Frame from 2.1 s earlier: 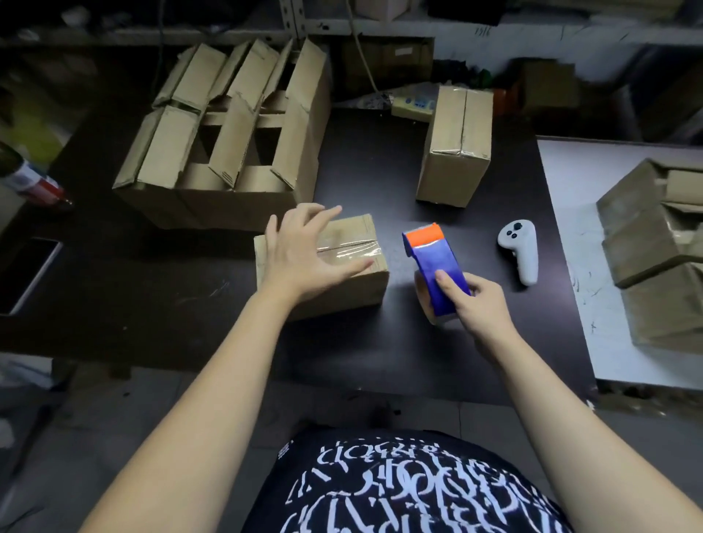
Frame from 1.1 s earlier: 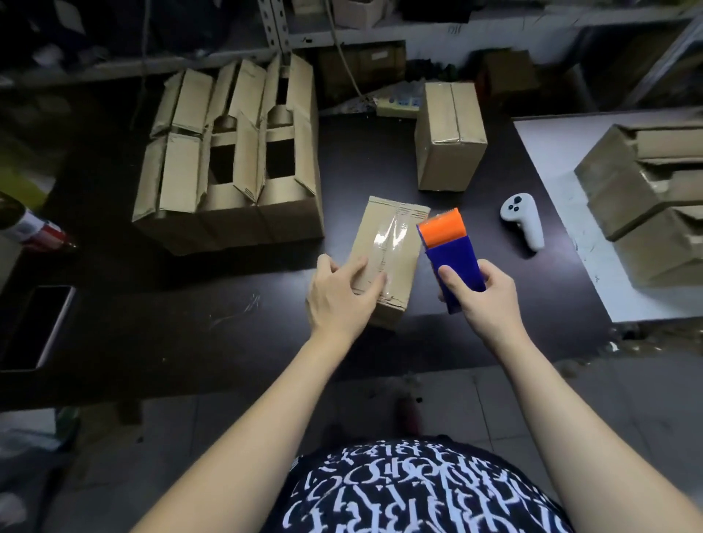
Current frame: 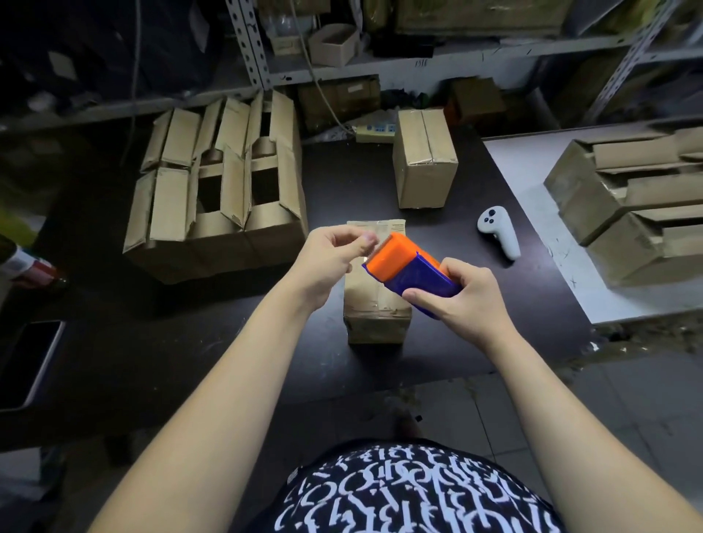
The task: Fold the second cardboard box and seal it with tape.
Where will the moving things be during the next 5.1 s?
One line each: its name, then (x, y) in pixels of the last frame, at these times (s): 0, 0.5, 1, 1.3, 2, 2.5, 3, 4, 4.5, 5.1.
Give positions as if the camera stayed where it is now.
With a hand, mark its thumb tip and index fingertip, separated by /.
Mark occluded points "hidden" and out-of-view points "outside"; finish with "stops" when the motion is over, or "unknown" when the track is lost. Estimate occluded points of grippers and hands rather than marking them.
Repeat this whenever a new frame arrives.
blue and orange tape dispenser: (412, 271) (448, 287) (463, 280) (477, 282) (436, 304) stops
left hand: (374, 233)/(380, 243) (353, 192)/(360, 201) (401, 215)/(400, 213) (414, 207)/(410, 208) (388, 230)/(384, 227) (332, 245)/(327, 246) (328, 288)/(329, 295) (337, 313)/(342, 327) (335, 318)/(340, 308) (351, 328)/(350, 309)
right hand: (403, 295)/(439, 296) (437, 305)/(457, 313) (449, 278)/(476, 312) (466, 282)/(482, 312) (411, 279)/(391, 255) (403, 294)/(413, 297) (426, 300)/(431, 310) (412, 308)/(412, 312) (414, 319)/(418, 313) (406, 333)/(414, 319)

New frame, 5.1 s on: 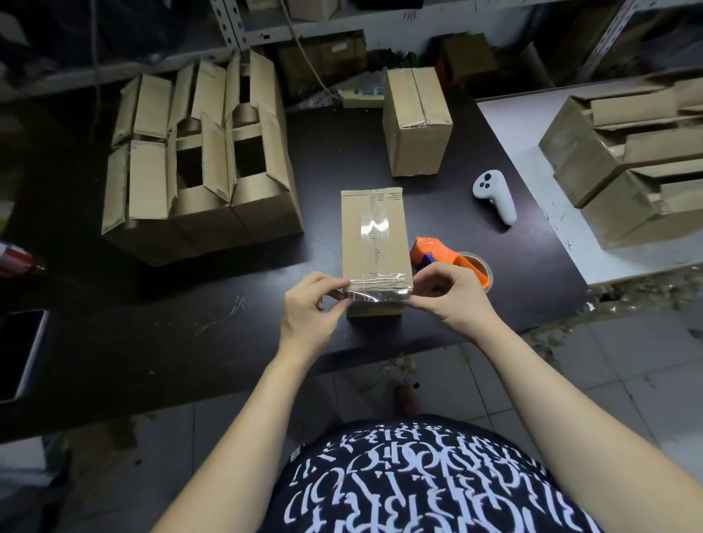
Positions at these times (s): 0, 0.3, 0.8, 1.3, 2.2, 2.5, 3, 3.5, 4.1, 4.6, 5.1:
brown cardboard box: (376, 252) (376, 252) (376, 252) (376, 252) (377, 243) (375, 243) (376, 243) (381, 237) (377, 237) (351, 242) (345, 241)
left hand: (350, 300)/(348, 280) (355, 303)/(349, 283) (347, 300)/(349, 276) (353, 293)/(345, 289) (349, 294)/(352, 286) (370, 284)/(348, 294) (357, 288)/(348, 285) (362, 286)/(360, 271) (331, 222)/(315, 204) (310, 254)/(279, 222) (328, 272)/(302, 265)
right hand: (406, 301)/(414, 287) (401, 304)/(411, 294) (405, 297)/(414, 282) (400, 290)/(414, 281) (410, 290)/(405, 286) (392, 283)/(403, 286) (403, 286)/(410, 274) (424, 273)/(425, 248) (401, 263)/(420, 277) (393, 263)/(399, 227) (382, 255)/(384, 233)

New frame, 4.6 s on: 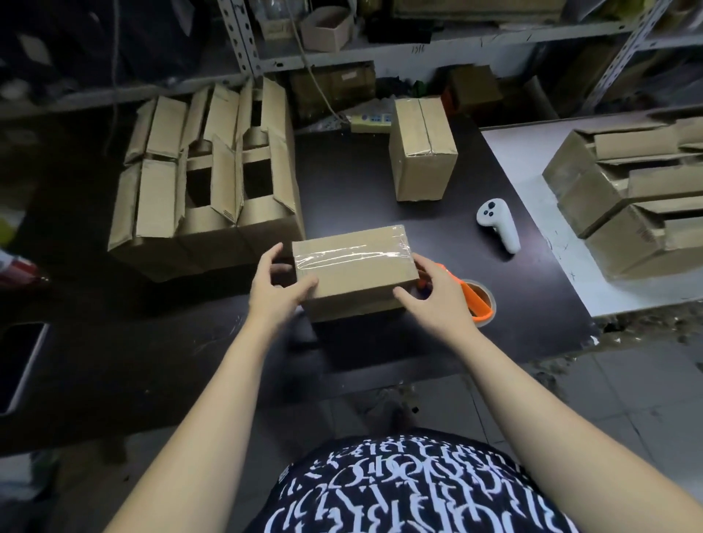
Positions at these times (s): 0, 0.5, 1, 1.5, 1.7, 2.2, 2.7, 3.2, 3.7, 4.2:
brown cardboard box: (355, 271) (349, 271) (374, 268) (391, 292) stops
blue and orange tape dispenser: (468, 297) (468, 297) (454, 290) (454, 258) (453, 269) (462, 285) (449, 283) (460, 282) (460, 281) (480, 274)
left hand: (313, 278)/(283, 245) (330, 298)/(304, 289) (378, 293)/(339, 282) (372, 225)/(378, 213) (389, 211)/(400, 205) (400, 235)/(398, 242) (405, 227)/(402, 225) (382, 188)/(379, 184) (392, 181)/(390, 175) (446, 245)/(452, 241)
right hand: (396, 291)/(403, 255) (385, 281)/(388, 260) (439, 308)/(458, 307) (427, 276)/(451, 276) (406, 288)/(444, 276) (409, 295)/(451, 282) (405, 298)/(445, 281) (432, 300)/(451, 286) (433, 293)/(449, 290) (461, 268)/(470, 294)

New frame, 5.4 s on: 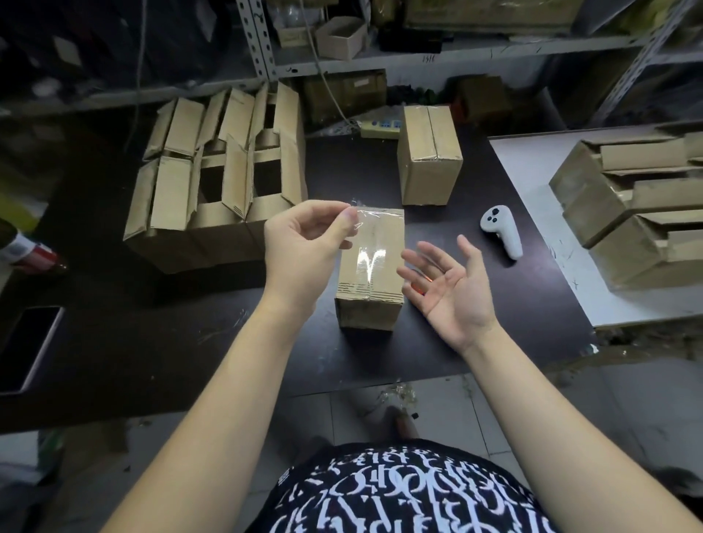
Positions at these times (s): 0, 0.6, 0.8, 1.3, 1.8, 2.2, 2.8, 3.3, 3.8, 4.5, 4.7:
left hand: (350, 214)/(352, 210) (324, 272)/(319, 275) (325, 279)/(320, 281) (326, 287)/(322, 289) (330, 292)/(326, 291) (327, 294)/(303, 284) (334, 306)/(339, 291) (340, 305)/(341, 292) (342, 304)/(344, 292) (338, 298)/(340, 302) (339, 297)/(338, 303)
right hand: (451, 236)/(416, 250) (415, 284)/(414, 297) (417, 282)/(413, 296) (409, 286)/(408, 301) (404, 289)/(406, 304) (408, 298)/(424, 307) (408, 316)/(408, 300) (395, 314)/(407, 301) (396, 311)/(408, 297) (404, 305)/(400, 305) (405, 309)/(402, 306)

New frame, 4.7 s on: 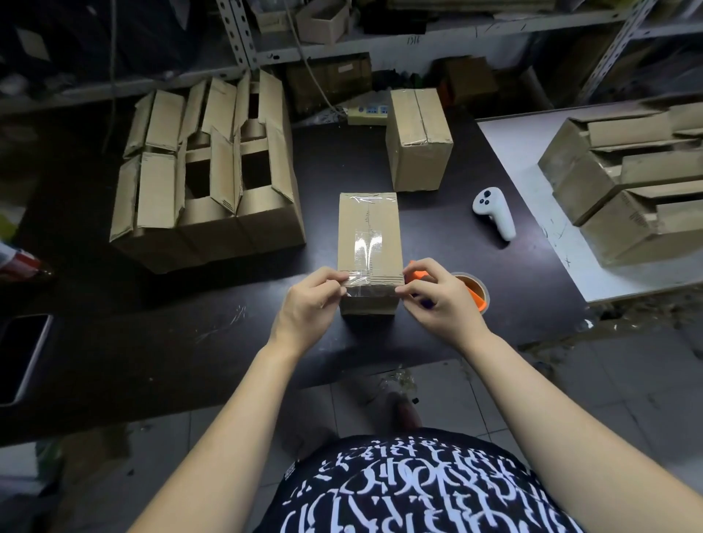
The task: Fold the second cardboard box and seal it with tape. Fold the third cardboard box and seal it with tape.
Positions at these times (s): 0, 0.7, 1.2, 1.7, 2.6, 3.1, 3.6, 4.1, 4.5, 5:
brown cardboard box: (370, 253) (369, 250) (368, 247) (365, 213) (366, 135) (364, 141) stops
brown cardboard box: (268, 187) (268, 187) (268, 187) (268, 187) (268, 187) (268, 187) (262, 182) (300, 216) (323, 244) (341, 265)
left hand: (337, 287)/(336, 294) (349, 290)/(339, 287) (344, 290)/(333, 261) (349, 235)/(343, 235) (351, 141)/(348, 147) (250, 165)/(238, 156) (256, 211)/(247, 195) (290, 229)/(292, 227) (274, 229)/(253, 223) (298, 250)/(263, 229)
right hand: (404, 295)/(400, 293) (389, 290)/(410, 277) (408, 281)/(404, 272) (391, 223)/(394, 224) (390, 134)/(396, 135) (326, 174)/(327, 159) (278, 201)/(283, 181) (333, 201)/(325, 196) (375, 228)/(363, 223) (369, 239)/(385, 211)

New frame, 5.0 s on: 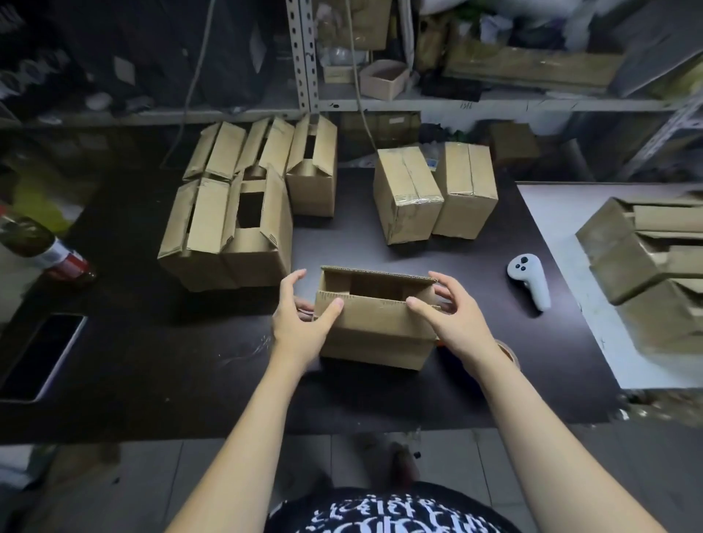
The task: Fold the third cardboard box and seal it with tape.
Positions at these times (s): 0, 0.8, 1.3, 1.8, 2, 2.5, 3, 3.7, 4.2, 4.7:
blue and orange tape dispenser: (503, 354) (469, 341) (469, 324) (454, 274) (455, 270) (454, 274) (455, 270) (455, 284) (452, 280) (449, 257)
brown cardboard box: (376, 316) (382, 321) (385, 321) (391, 324) (392, 326) (392, 326) (392, 326) (392, 326) (389, 321) (386, 322)
left hand: (338, 297)/(307, 270) (341, 311)/(340, 289) (342, 308)/(339, 286) (349, 301)/(342, 260) (372, 247)/(374, 224) (419, 238)/(424, 254) (399, 218)/(404, 225) (352, 263)/(348, 235) (352, 315)/(332, 254) (349, 312)/(322, 256)
right hand: (409, 298)/(427, 269) (457, 338)/(480, 357) (464, 339)/(484, 337) (447, 289)/(462, 289) (439, 289)/(462, 277) (436, 299)/(460, 279) (440, 294)/(463, 280) (439, 317)/(472, 263) (451, 306)/(452, 263) (440, 280)/(450, 238)

